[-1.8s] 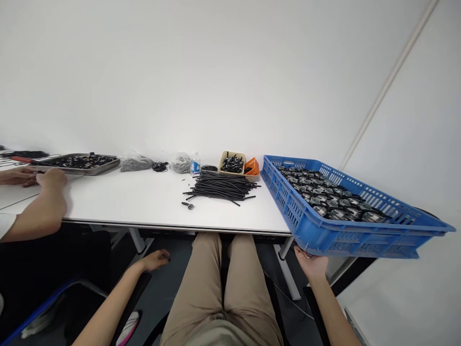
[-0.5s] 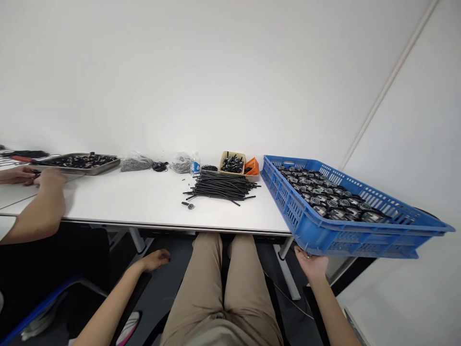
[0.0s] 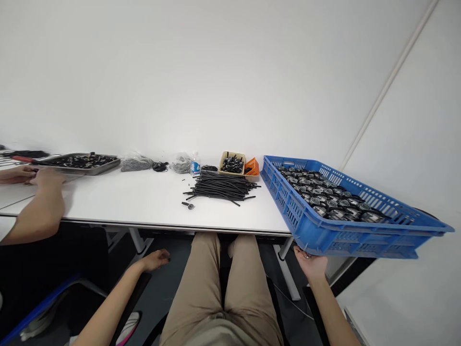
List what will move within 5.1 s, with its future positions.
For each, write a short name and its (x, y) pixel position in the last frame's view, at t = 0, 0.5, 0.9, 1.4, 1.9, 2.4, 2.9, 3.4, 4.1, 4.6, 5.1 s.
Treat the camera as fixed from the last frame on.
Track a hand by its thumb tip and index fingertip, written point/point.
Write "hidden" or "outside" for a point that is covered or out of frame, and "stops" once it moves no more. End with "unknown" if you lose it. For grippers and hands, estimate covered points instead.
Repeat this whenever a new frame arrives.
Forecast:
left hand: (169, 261)/(169, 257) (169, 261)/(169, 258) (168, 261)/(169, 258) (168, 261)/(169, 257) (168, 261)/(169, 257) (168, 261)/(169, 257) (168, 261)/(169, 257) (168, 261)/(169, 257) (169, 260)/(169, 258) (171, 242)/(167, 245) unknown
right hand: (315, 240)/(315, 245) (315, 242)/(315, 247) (315, 240)/(314, 246) (317, 241)/(315, 246) (317, 241)/(314, 243) (316, 241)/(313, 247) (316, 240)/(313, 247) (276, 255)/(273, 256) (274, 270)/(268, 263) (284, 251)/(284, 257) (281, 252)/(279, 254)

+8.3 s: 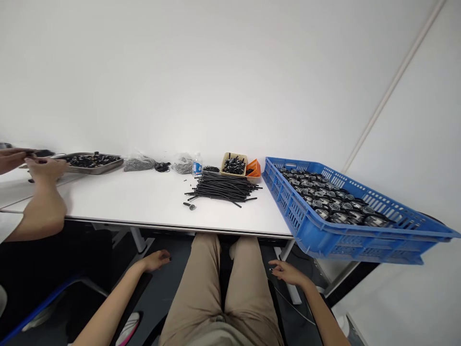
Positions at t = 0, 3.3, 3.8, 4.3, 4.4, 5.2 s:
left hand: (173, 259)/(170, 258) (174, 259)/(171, 258) (174, 259)/(171, 259) (173, 259)/(171, 258) (173, 259)/(171, 258) (154, 229)/(172, 230)

